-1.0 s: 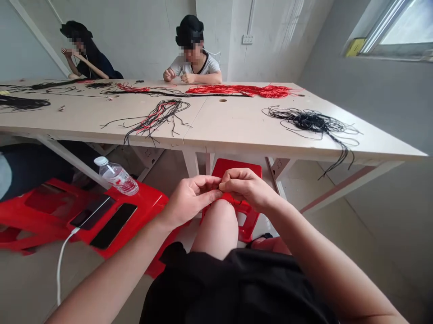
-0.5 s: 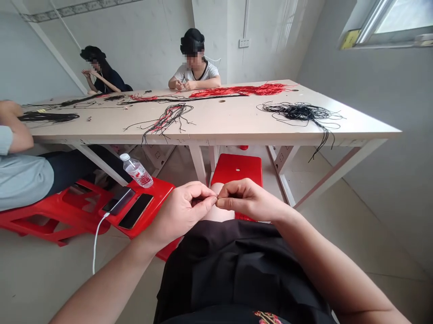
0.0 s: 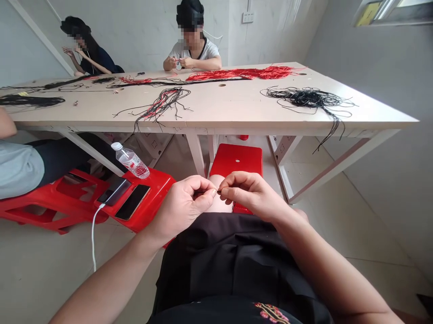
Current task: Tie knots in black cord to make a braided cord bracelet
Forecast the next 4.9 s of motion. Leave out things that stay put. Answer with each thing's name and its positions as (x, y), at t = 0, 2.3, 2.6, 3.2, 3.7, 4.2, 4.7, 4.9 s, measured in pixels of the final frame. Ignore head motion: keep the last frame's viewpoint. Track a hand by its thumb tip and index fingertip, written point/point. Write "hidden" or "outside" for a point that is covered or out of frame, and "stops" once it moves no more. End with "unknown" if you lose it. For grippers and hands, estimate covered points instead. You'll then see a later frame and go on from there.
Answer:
black cord bracelet: (218, 192) hidden hidden (219, 200) (222, 198) (220, 203) (218, 208) (210, 206)
left hand: (215, 191)/(213, 199) (233, 214)/(232, 211) (228, 210)/(226, 209) (218, 199)/(218, 205) (210, 198)/(210, 203) (212, 198)/(210, 206) (209, 208)/(208, 213) (210, 207)/(209, 211)

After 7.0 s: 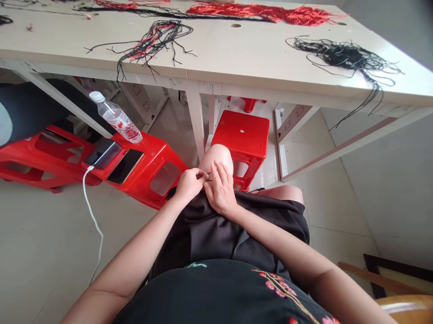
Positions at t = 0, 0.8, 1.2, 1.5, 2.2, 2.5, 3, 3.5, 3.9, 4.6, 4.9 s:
black cord bracelet: (208, 176) hidden hidden hidden hidden (207, 151) stops
left hand: (206, 176)/(207, 178) (209, 160)/(208, 168) (207, 160)/(207, 167) (206, 159)/(207, 164) (205, 153)/(205, 156) (206, 151)/(205, 154) (209, 151)/(206, 153) (211, 151)/(206, 153) (207, 151)/(204, 152) (201, 152)/(204, 149) (210, 150)/(206, 151)
right hand: (206, 186)/(207, 171) (209, 153)/(212, 142) (209, 148)/(211, 140) (209, 144)/(212, 137) (210, 134)/(215, 133) (208, 132)/(215, 137) (207, 129)/(213, 138) stops

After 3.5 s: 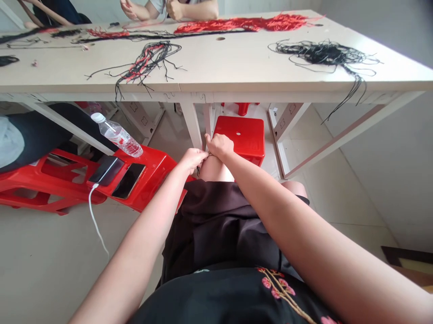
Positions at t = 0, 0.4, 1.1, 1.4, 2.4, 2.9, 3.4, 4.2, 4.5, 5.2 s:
black cord bracelet: (209, 155) (206, 156) (204, 157) (207, 156) (216, 154) (236, 153) (242, 149) (252, 103) (253, 72) (226, 38)
left hand: (210, 157)/(206, 159) (206, 157)/(204, 159) (201, 159)/(203, 156) (209, 156)/(205, 158) (218, 154)/(212, 156) (236, 145)/(234, 148) (236, 135)/(237, 144) (256, 103)/(252, 111) (257, 66)/(253, 76) (221, 43)/(218, 42)
right hand: (206, 135)/(212, 144) (206, 135)/(212, 145) (206, 135)/(213, 144) (207, 135)/(213, 144) (221, 144)/(220, 139) (243, 154)/(240, 154) (251, 155)/(248, 154) (254, 106)/(242, 95) (255, 67)/(247, 71) (238, 38)/(243, 39)

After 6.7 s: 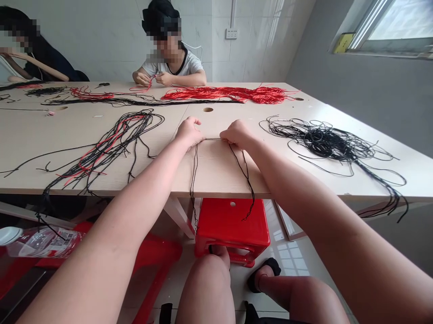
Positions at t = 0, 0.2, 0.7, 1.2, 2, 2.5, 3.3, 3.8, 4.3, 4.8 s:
black cord bracelet: (212, 139) (212, 138) (213, 139) (204, 145) hidden hidden outside hidden outside outside
left hand: (203, 142)/(202, 125) (202, 142)/(201, 126) (203, 142)/(202, 127) (204, 150)/(207, 134) unknown
right hand: (225, 140)/(225, 138) (224, 142)/(225, 138) (225, 141)/(226, 138) (209, 144)/(212, 148) unknown

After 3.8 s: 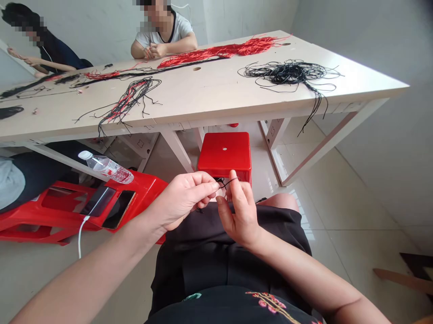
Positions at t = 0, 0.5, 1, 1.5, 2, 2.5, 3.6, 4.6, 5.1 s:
black cord bracelet: (223, 185) (211, 178) (209, 183) (209, 180) (207, 179) (193, 170) (188, 175) (201, 186) (213, 191)
left hand: (221, 187)/(215, 193) (206, 175)/(202, 180) (213, 176)/(210, 182) (211, 175)/(208, 181) (210, 175)/(208, 180) (197, 168)/(194, 174) (190, 172)/(188, 178) (208, 183)/(204, 188) (214, 192)/(209, 198)
right hand: (222, 196)/(235, 170) (229, 194)/(226, 192) (207, 198)/(204, 201) (209, 196)/(201, 197) (206, 178)/(209, 179) (192, 163)/(197, 165) (189, 176)/(189, 179) (197, 188)/(206, 188) (210, 172)/(213, 172)

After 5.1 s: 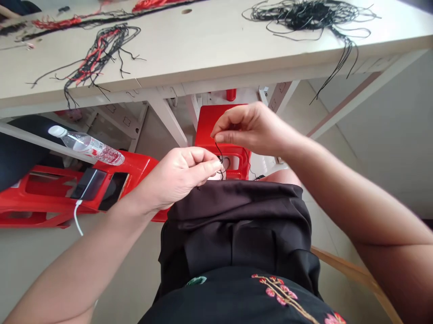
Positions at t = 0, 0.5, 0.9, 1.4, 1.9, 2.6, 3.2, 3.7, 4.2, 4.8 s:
black cord bracelet: (221, 165) (205, 138) (233, 154) (213, 138) (216, 141) (213, 142) (214, 147) (204, 138) (204, 128) (216, 137)
left hand: (224, 165)/(218, 173) (205, 133)/(200, 141) (232, 160)/(224, 171) (211, 136)/(209, 143) (214, 139)/(214, 146) (209, 144)/(211, 148) (210, 143)/(210, 145) (197, 130)/(198, 135) (196, 124)/(197, 128) (207, 128)/(207, 131)
right hand: (216, 142)/(221, 141) (220, 167)/(221, 161) (235, 120)/(234, 129) (220, 144)/(216, 146) (218, 144)/(218, 151) (214, 151)/(216, 153) (217, 155)/(220, 160) (252, 197)/(257, 215) (316, 289)/(277, 265) (207, 200)/(207, 209)

